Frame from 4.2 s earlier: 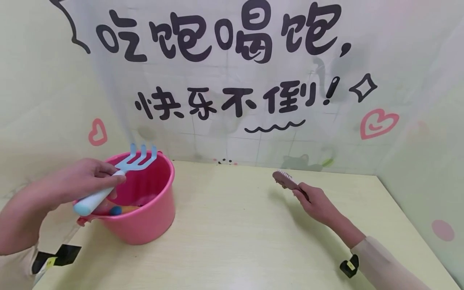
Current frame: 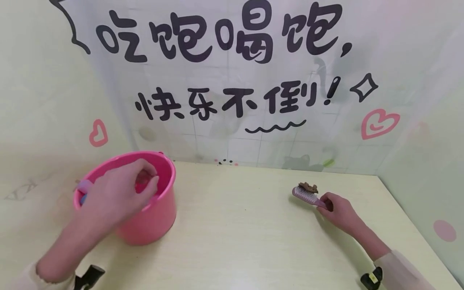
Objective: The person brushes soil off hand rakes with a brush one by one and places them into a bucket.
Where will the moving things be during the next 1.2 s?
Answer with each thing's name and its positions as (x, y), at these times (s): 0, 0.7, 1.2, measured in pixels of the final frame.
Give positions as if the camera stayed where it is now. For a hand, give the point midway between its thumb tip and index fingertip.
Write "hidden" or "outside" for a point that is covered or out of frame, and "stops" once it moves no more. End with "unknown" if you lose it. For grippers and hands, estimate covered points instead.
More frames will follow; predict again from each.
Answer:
brown brush with white bristles: (311, 198) (332, 198) (334, 202)
left hand: (149, 182) (205, 223) (207, 227)
right hand: (312, 206) (332, 208) (335, 212)

